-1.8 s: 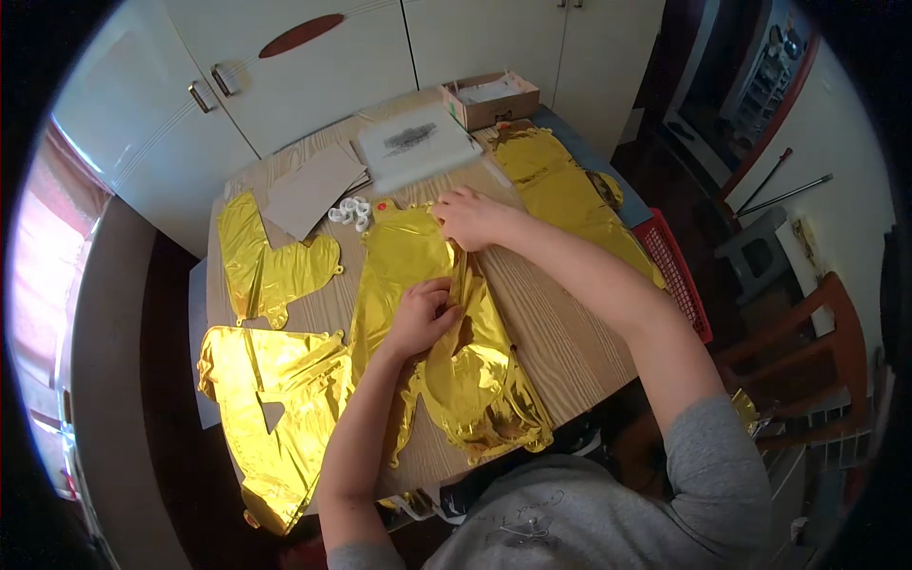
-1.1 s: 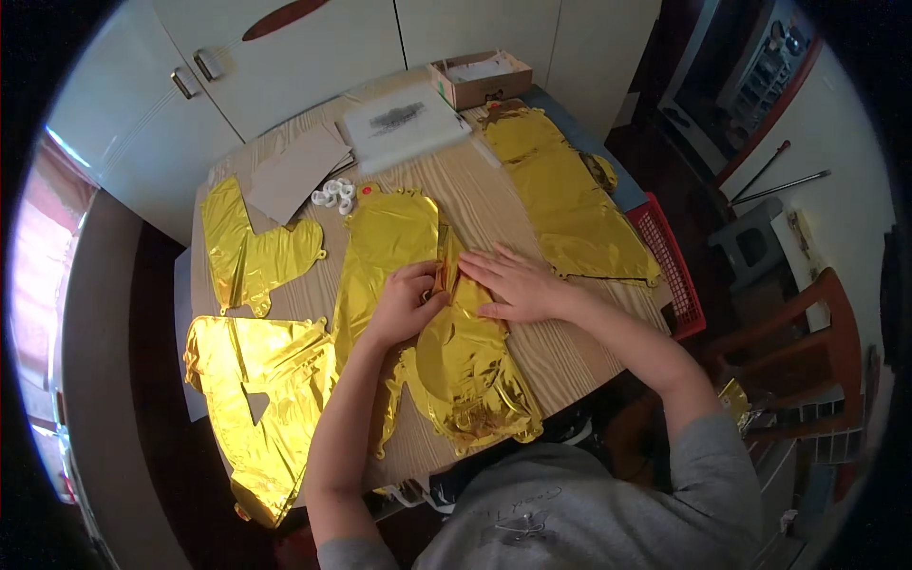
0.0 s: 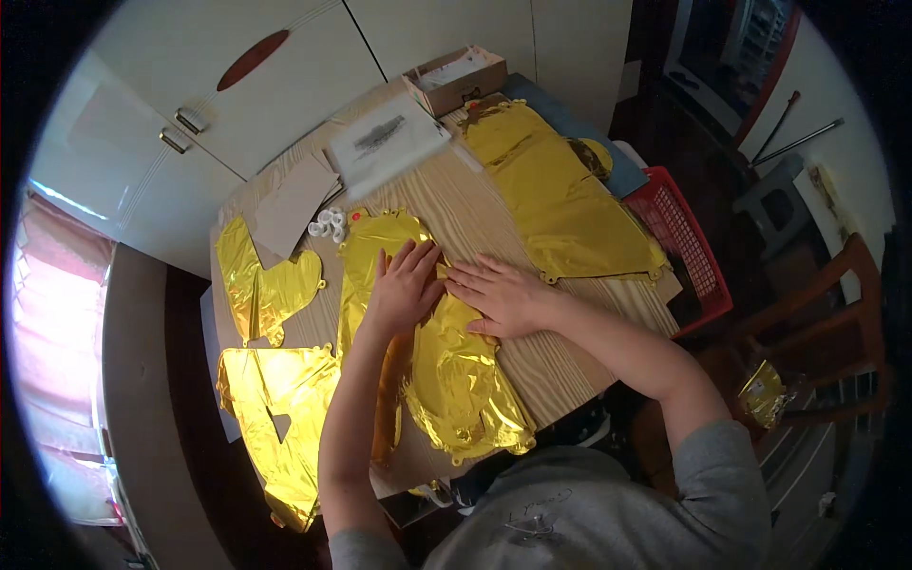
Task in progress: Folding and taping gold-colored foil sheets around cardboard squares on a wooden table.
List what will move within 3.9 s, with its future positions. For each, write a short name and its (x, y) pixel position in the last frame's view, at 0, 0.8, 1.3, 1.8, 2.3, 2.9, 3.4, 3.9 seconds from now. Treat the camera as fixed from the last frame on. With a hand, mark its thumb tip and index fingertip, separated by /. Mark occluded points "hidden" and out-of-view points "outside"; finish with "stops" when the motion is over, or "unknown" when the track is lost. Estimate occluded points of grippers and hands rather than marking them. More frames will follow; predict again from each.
left hand: (440, 282)/(435, 247) (449, 289)/(435, 246) (451, 293)/(439, 246) (450, 294)/(438, 246) (455, 294)/(440, 245) (459, 280)/(423, 222) (460, 304)/(421, 222) (468, 327)/(466, 306)

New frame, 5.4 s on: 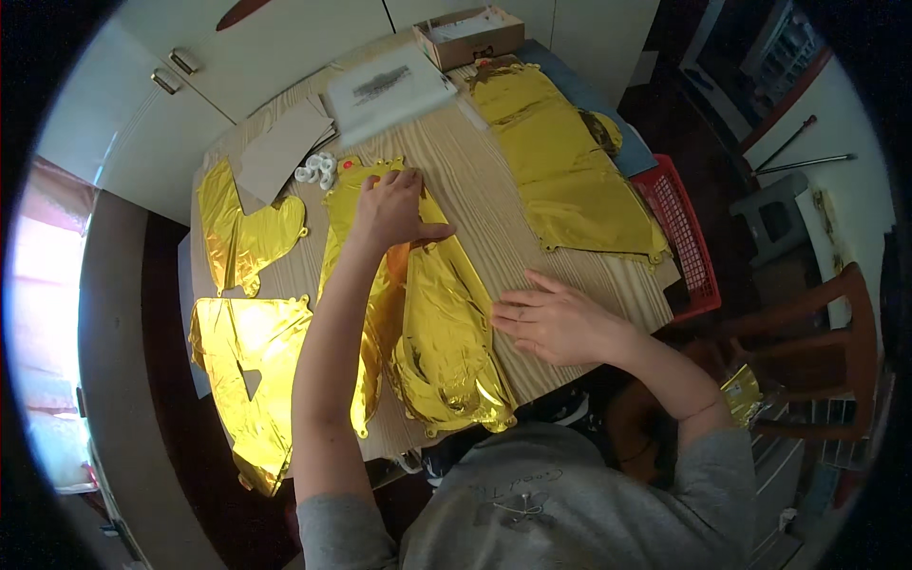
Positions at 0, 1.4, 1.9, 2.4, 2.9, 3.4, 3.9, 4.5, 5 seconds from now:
left hand: (447, 232)/(415, 188) (399, 343)/(353, 270) (404, 328)/(366, 255) (405, 324)/(370, 253) (331, 395)/(303, 394) (342, 396)/(322, 405) (341, 398)/(311, 387) (471, 334)/(451, 317) (402, 295)/(369, 249)
right hand: (519, 344)/(498, 322) (454, 267)/(449, 219) (452, 271)/(450, 220) (452, 278)/(449, 220) (449, 280)/(433, 240) (387, 301)/(373, 289) (393, 299)/(382, 285) (414, 288)/(414, 261) (438, 285)/(428, 280)

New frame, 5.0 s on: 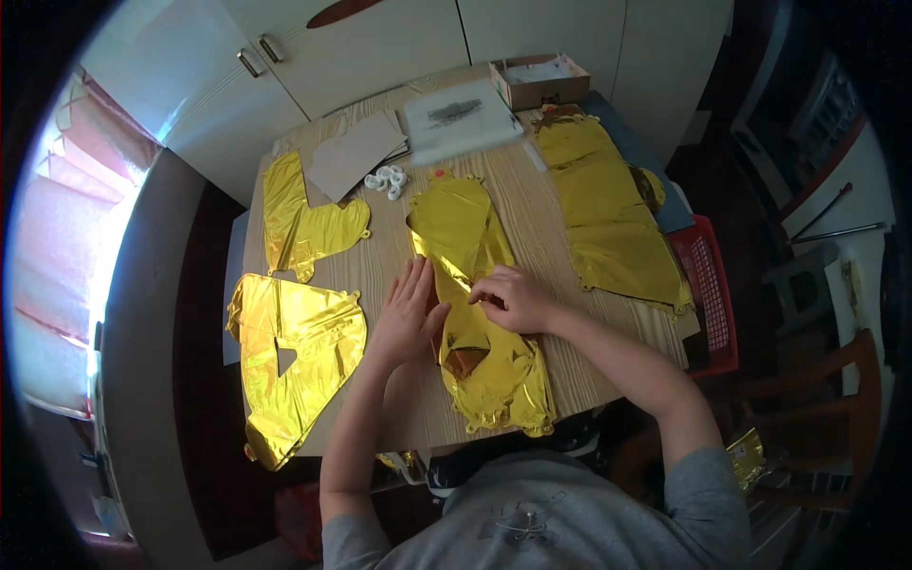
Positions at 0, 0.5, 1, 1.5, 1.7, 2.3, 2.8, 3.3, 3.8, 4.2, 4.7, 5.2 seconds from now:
left hand: (449, 308)/(426, 261) (463, 323)/(437, 268) (454, 328)/(436, 270) (445, 313)/(423, 251) (443, 304)/(422, 244) (441, 299)/(429, 242) unknown
right hand: (483, 305)/(475, 299) (487, 304)/(480, 303) (492, 304)/(488, 305) (492, 306)/(489, 308) (492, 307)/(489, 309) (492, 310)/(492, 312) (493, 310)/(488, 307) (458, 355)/(439, 332) (463, 375)/(439, 360) (463, 370)/(440, 355) (479, 349)/(457, 342) (476, 360)/(450, 349)

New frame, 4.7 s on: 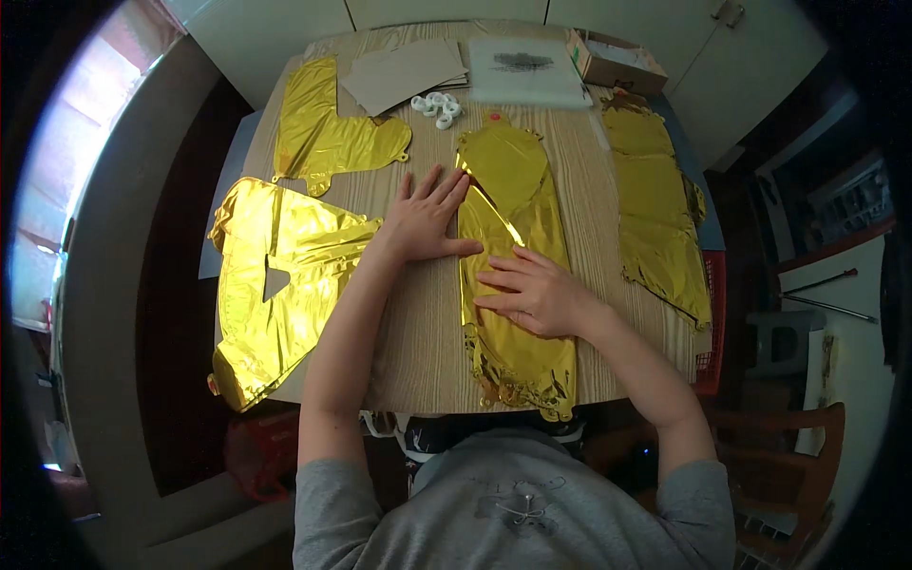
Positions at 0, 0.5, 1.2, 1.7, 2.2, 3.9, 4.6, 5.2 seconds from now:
right hand: (504, 312)/(481, 299) (498, 323)/(472, 306) (492, 338)/(464, 324) (490, 335)/(461, 307) (489, 336)/(461, 307) (490, 337)/(461, 319) stops

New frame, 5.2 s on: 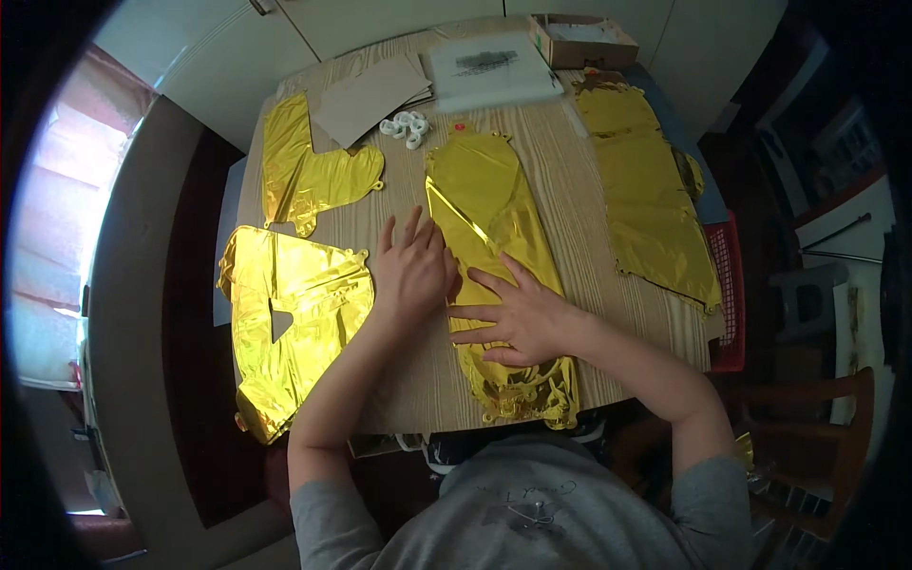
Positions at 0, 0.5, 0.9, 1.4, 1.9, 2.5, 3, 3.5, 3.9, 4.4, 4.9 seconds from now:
left hand: (443, 249)/(436, 229) (446, 198)/(422, 175) (439, 194)/(415, 170) (437, 198)/(432, 179) (438, 202)/(434, 184) (439, 201)/(435, 186) stops
right hand: (484, 357)/(453, 338) (483, 354)/(453, 336) (482, 353)/(451, 328) (522, 178)/(522, 158) (515, 178)/(514, 162) (508, 172)/(508, 148) (489, 157)/(492, 136) (485, 154)/(486, 135) (481, 159)/(476, 138) stops

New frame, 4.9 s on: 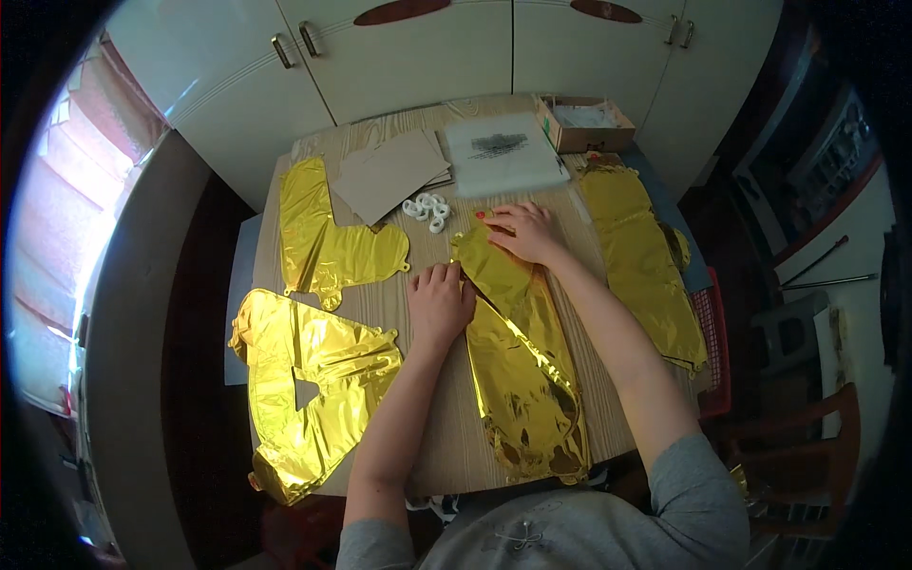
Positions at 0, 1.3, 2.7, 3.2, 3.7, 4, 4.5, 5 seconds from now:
left hand: (466, 282)/(457, 266) (468, 284)/(458, 265) (467, 282)/(464, 266) (466, 281)/(461, 264) (462, 281)/(459, 268) (462, 277)/(459, 262) (448, 268)/(440, 250) (375, 217)/(372, 213)
right hand: (491, 238)/(490, 220) (469, 246)/(470, 237) (481, 217)/(477, 210) (513, 226)/(509, 221) (535, 268)/(533, 247) (581, 402)/(582, 359) (569, 387)/(564, 355) (569, 378)/(567, 351)

